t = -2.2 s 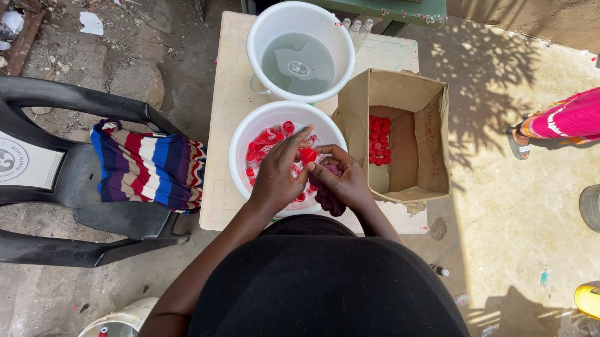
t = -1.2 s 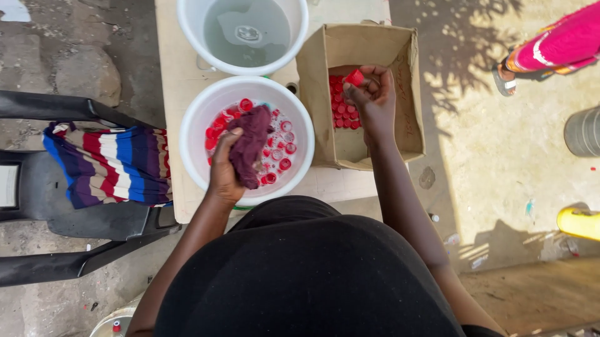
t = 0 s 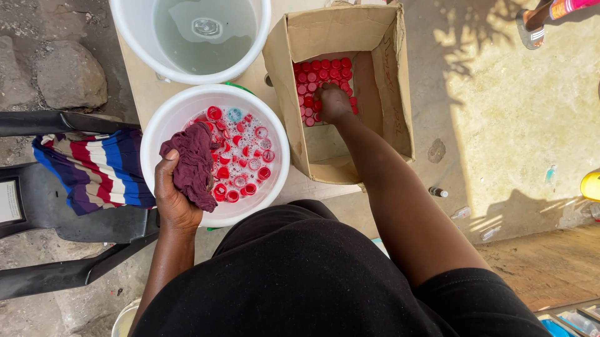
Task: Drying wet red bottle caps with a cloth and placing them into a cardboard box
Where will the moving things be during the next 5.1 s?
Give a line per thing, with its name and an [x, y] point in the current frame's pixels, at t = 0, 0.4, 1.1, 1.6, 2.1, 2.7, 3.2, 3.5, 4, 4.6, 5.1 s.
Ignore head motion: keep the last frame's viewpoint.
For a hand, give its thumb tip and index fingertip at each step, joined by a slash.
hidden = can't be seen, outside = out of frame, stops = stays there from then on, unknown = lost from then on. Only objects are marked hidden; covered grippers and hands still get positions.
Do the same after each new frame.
left hand: [176, 147]/[188, 141] [170, 143]/[181, 139] [174, 145]/[181, 135] [174, 144]/[179, 130] [178, 144]/[182, 132] stops
right hand: [324, 113]/[318, 97] [322, 107]/[321, 95] [317, 108]/[314, 95] [315, 100]/[313, 95] [314, 107]/[310, 102] [313, 107]/[309, 94] [311, 107]/[310, 99] [312, 107]/[309, 96] [313, 120]/[311, 111] [324, 106]/[318, 95] [314, 101]/[312, 90]

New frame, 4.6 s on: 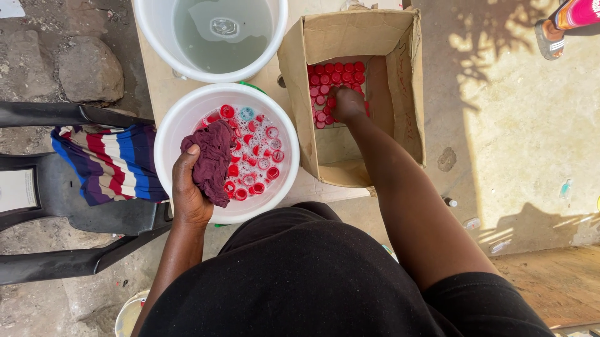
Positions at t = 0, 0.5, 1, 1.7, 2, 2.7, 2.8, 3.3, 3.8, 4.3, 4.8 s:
maroon cloth: [212, 160] [212, 160] [211, 158] [211, 153] [248, 135] [256, 188] [253, 191] [253, 185] [259, 175] [251, 182] [249, 185]
red bottle cap: hidden hidden hidden hidden hidden hidden hidden [215, 156] [234, 149] [246, 165] [240, 165]
left hand: [196, 143]/[200, 129] [197, 141]/[200, 130] [196, 138]/[200, 128] [199, 145]/[203, 138] [262, 170]/[251, 148] [236, 156]/[233, 142] [234, 154]/[231, 146] [229, 159]/[217, 146] [226, 146]/[239, 143] [254, 175]/[245, 159] [251, 174]/[248, 160]
right hand: [336, 110]/[331, 98] [327, 104]/[325, 93] [321, 108]/[321, 98] [327, 92]/[336, 89] [240, 144]/[262, 108] [246, 181]/[252, 174] [239, 190]/[247, 179] [245, 175]/[249, 167] [265, 158]/[259, 150] [247, 167]/[245, 162] [233, 174]/[240, 168]

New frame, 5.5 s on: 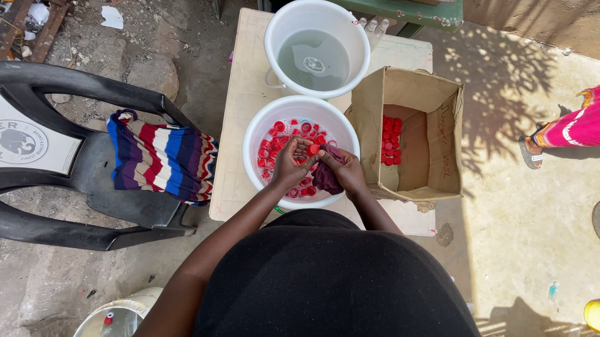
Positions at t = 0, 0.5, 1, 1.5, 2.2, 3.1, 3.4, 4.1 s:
maroon cloth: [328, 170] [322, 173] [321, 172] [321, 177] [333, 174] [322, 177] [318, 172] [309, 163]
red bottle cap: [313, 150] hidden hidden hidden [321, 149] [328, 156] [451, 108] hidden
left hand: [319, 154]/[311, 144] [314, 153]/[316, 155] [313, 152]/[312, 156] [316, 149]/[316, 158] [322, 154]/[322, 142] [316, 145]/[330, 159] [319, 161]/[318, 158] [309, 153]/[305, 152]
right hand: [315, 151]/[318, 155] [312, 168]/[316, 160] [313, 169]/[316, 159] [313, 168]/[314, 154] [338, 161]/[330, 151] [322, 163]/[326, 148] [439, 110]/[458, 101] [405, 151]/[406, 144]

